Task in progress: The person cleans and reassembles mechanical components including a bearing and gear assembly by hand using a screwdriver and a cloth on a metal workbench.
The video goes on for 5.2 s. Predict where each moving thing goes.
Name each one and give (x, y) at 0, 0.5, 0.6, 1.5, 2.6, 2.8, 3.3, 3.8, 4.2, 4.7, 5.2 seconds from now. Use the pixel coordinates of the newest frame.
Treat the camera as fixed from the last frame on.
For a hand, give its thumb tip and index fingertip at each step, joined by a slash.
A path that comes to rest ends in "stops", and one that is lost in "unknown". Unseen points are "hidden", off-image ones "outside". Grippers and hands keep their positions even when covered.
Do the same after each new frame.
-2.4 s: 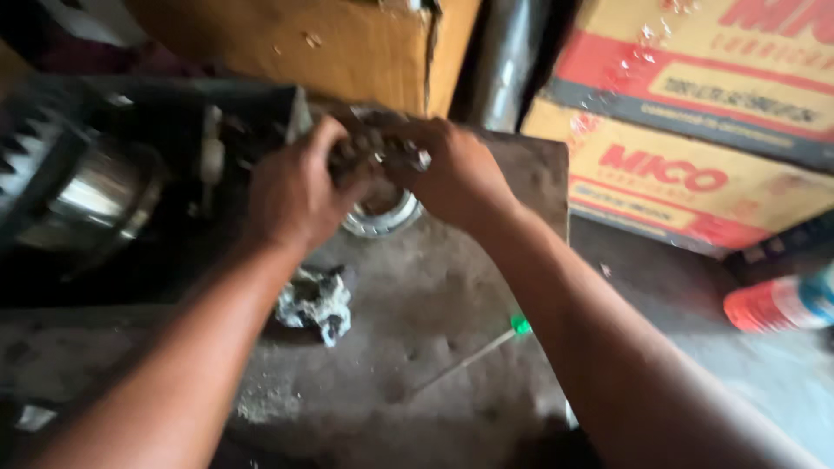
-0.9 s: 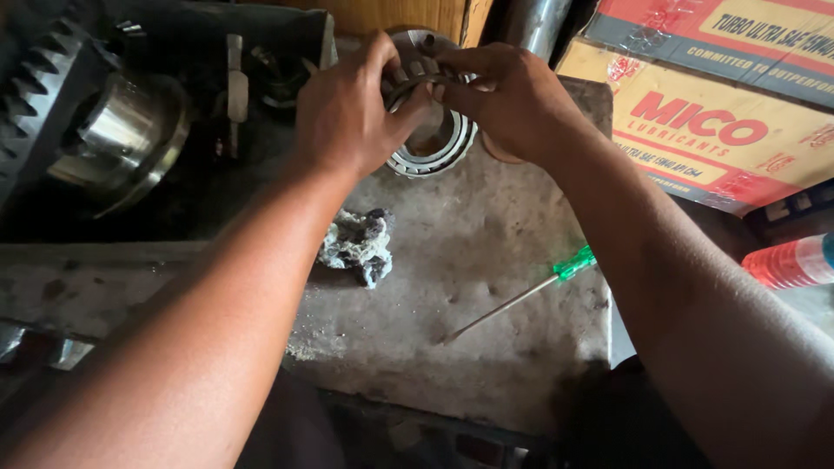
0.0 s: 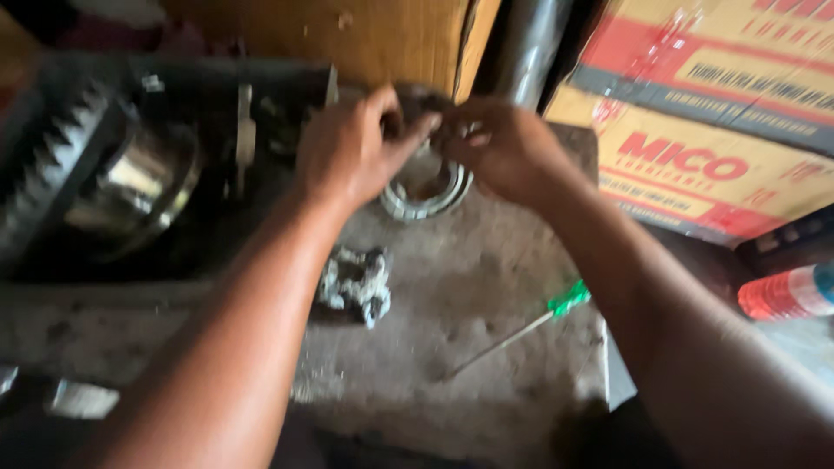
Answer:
left hand: (435, 124)/(393, 124) (431, 125)/(393, 128) (428, 127)/(393, 132) (421, 103)/(388, 64) (413, 105)/(394, 104) (404, 107)/(392, 109) (401, 101)/(386, 92) (403, 110)/(387, 103) (405, 107)/(393, 97) (417, 156)/(404, 116) (423, 154)/(407, 131)
right hand: (439, 145)/(448, 127) (430, 152)/(441, 120) (433, 150)/(448, 121) (427, 158)/(427, 110) (438, 174)/(445, 130) (435, 168)/(432, 128) (430, 168)/(429, 127) (423, 176)/(428, 137) (425, 174)/(429, 133) (431, 160)/(438, 130) (442, 153)/(446, 123)

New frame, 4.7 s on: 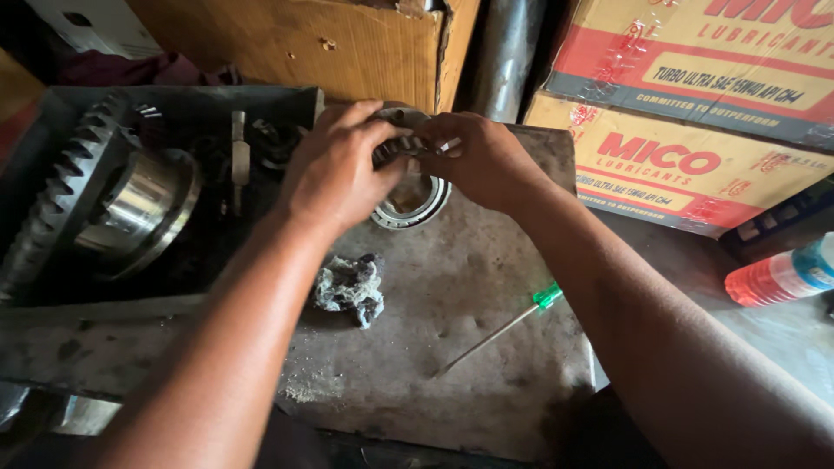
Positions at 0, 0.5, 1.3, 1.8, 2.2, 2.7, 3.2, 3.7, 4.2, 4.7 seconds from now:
tapered roller bearing on flanged metal housing: (408, 173) (414, 173) (404, 170) (405, 171) (410, 170) (420, 215) (413, 141) (408, 165) (423, 176) (418, 175)
left hand: (404, 163)/(391, 128) (410, 162)/(394, 142) (402, 132)/(384, 130) (396, 131)/(380, 133) (404, 136)/(375, 96) (410, 150)/(391, 148) (396, 90)/(381, 87) (393, 103)/(375, 102) (410, 115)/(391, 116) (406, 117)/(385, 112)
right hand: (417, 167)/(423, 139) (427, 160)/(430, 132) (376, 219)/(414, 124) (384, 210)/(407, 123) (389, 207)/(415, 125) (396, 262)/(429, 161) (386, 199)/(423, 112) (375, 201)/(406, 102) (401, 228)/(428, 129) (397, 230)/(430, 127)

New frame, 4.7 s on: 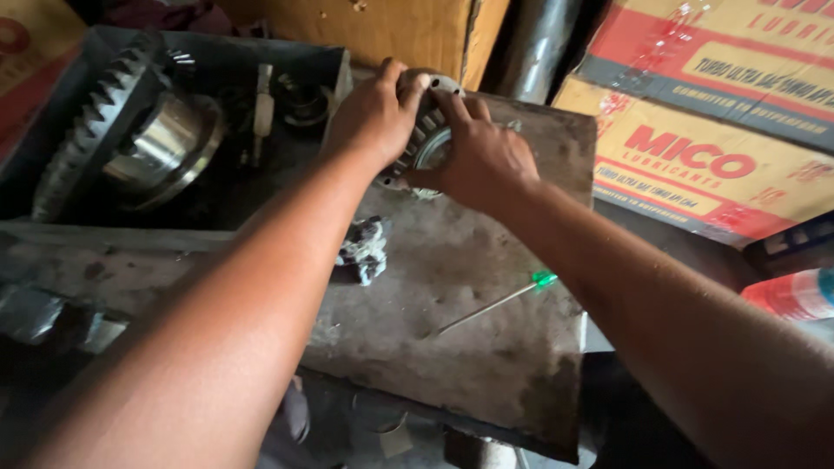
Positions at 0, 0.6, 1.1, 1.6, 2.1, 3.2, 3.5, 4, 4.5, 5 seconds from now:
tapered roller bearing on flanged metal housing: (427, 138) (423, 139) (421, 136) (418, 131) (414, 134) (414, 142) (419, 150) stops
left hand: (421, 79)/(401, 74) (412, 82)/(390, 75) (403, 92)/(392, 60) (392, 81)/(381, 72) (385, 82)/(373, 75) (395, 92)/(385, 65) (398, 97)/(398, 70) (406, 109)/(407, 80) (406, 104)/(406, 77) (397, 103)/(398, 76)
right hand: (401, 188)/(443, 91) (404, 184)/(433, 86) (395, 171)/(437, 86) (406, 157)/(424, 87) (405, 140)/(421, 93) (396, 140)/(418, 101) (423, 147)/(432, 117) (439, 165)/(446, 135) (415, 165)/(405, 127) (448, 116)/(473, 62)

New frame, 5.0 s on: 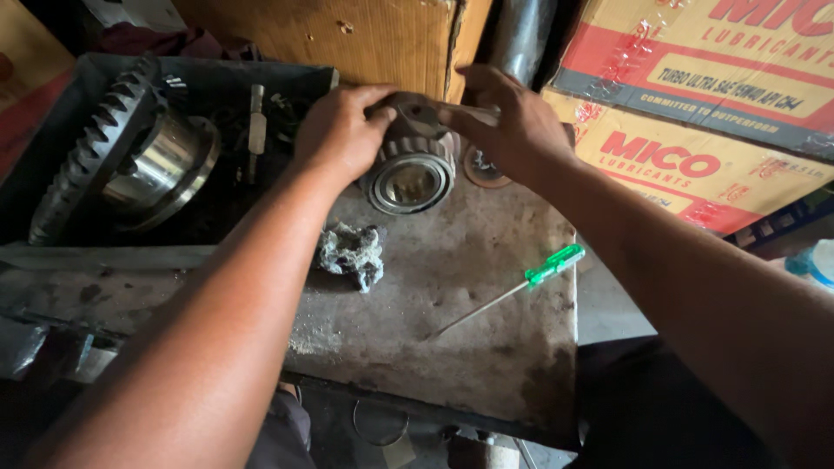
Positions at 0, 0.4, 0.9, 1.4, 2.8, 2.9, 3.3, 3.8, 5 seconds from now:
tapered roller bearing on flanged metal housing: (412, 159) (407, 169) (400, 160) (405, 164) (417, 184) (415, 185) (416, 180) (413, 168) (400, 158)
crumpled dirty grey rag: (351, 254) (351, 254) (355, 256) (379, 239) (421, 97) (410, 99) (406, 112) (506, 36) (388, 108)
left hand: (393, 113)/(392, 88) (391, 126)/(362, 109) (370, 227)/(333, 208) (359, 233)/(357, 222) (409, 121)/(394, 92) (411, 125)/(393, 102) (435, 206)/(373, 90) (434, 192)/(365, 77) (407, 143)/(357, 88)
right hand: (442, 124)/(464, 73) (388, 141)/(403, 108) (390, 117)/(401, 104) (392, 125)/(400, 108) (409, 133)/(421, 57) (406, 124)/(406, 51) (406, 139)/(393, 82) (480, 47)/(483, 44) (410, 114)/(408, 102)

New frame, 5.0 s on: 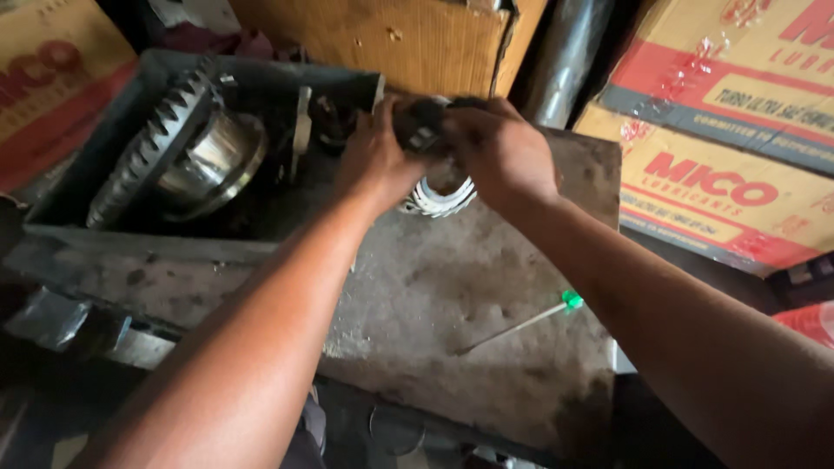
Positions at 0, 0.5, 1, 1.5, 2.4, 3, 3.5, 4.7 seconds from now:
tapered roller bearing on flanged metal housing: (438, 173) (446, 177) (456, 158) (457, 156) (451, 218) stops
crumpled dirty grey rag: (430, 124) (437, 132) (458, 117) (475, 116) (451, 162) (477, 171) (453, 163) (460, 161)
left hand: (446, 159)/(399, 101) (453, 177)/(406, 92) (444, 158)/(425, 124) (439, 145)/(422, 122) (428, 164)/(416, 174) (423, 162)/(419, 170) stops
right hand: (452, 130)/(450, 118) (440, 164)/(445, 129) (467, 137)/(471, 115) (461, 149)/(489, 116) (465, 160)/(466, 157) (475, 166)/(498, 182) (467, 164)/(466, 151) (472, 164)/(475, 148)

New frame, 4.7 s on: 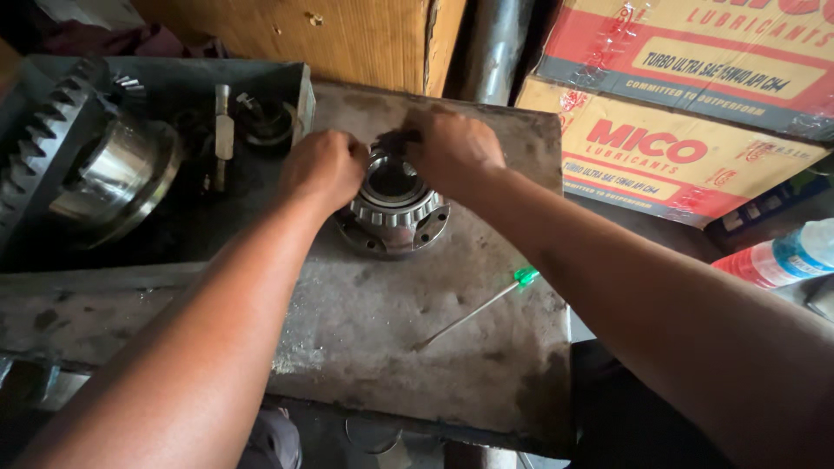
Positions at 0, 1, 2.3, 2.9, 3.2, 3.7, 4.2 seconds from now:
crumpled dirty grey rag: (396, 146) (399, 139) (372, 157) (389, 198) (387, 201) (384, 207) (390, 201)
left hand: (361, 146)/(353, 154) (357, 150)/(333, 169) (352, 156)/(353, 176) (353, 161)/(358, 180) (345, 154)/(355, 174) (344, 154)/(350, 171) (349, 122)/(352, 163)
right hand: (408, 148)/(410, 131) (406, 142)/(408, 125) (369, 153)/(369, 146) (359, 166)/(367, 157) (368, 156)/(366, 148) (362, 190)/(349, 174) (359, 177)/(363, 173)

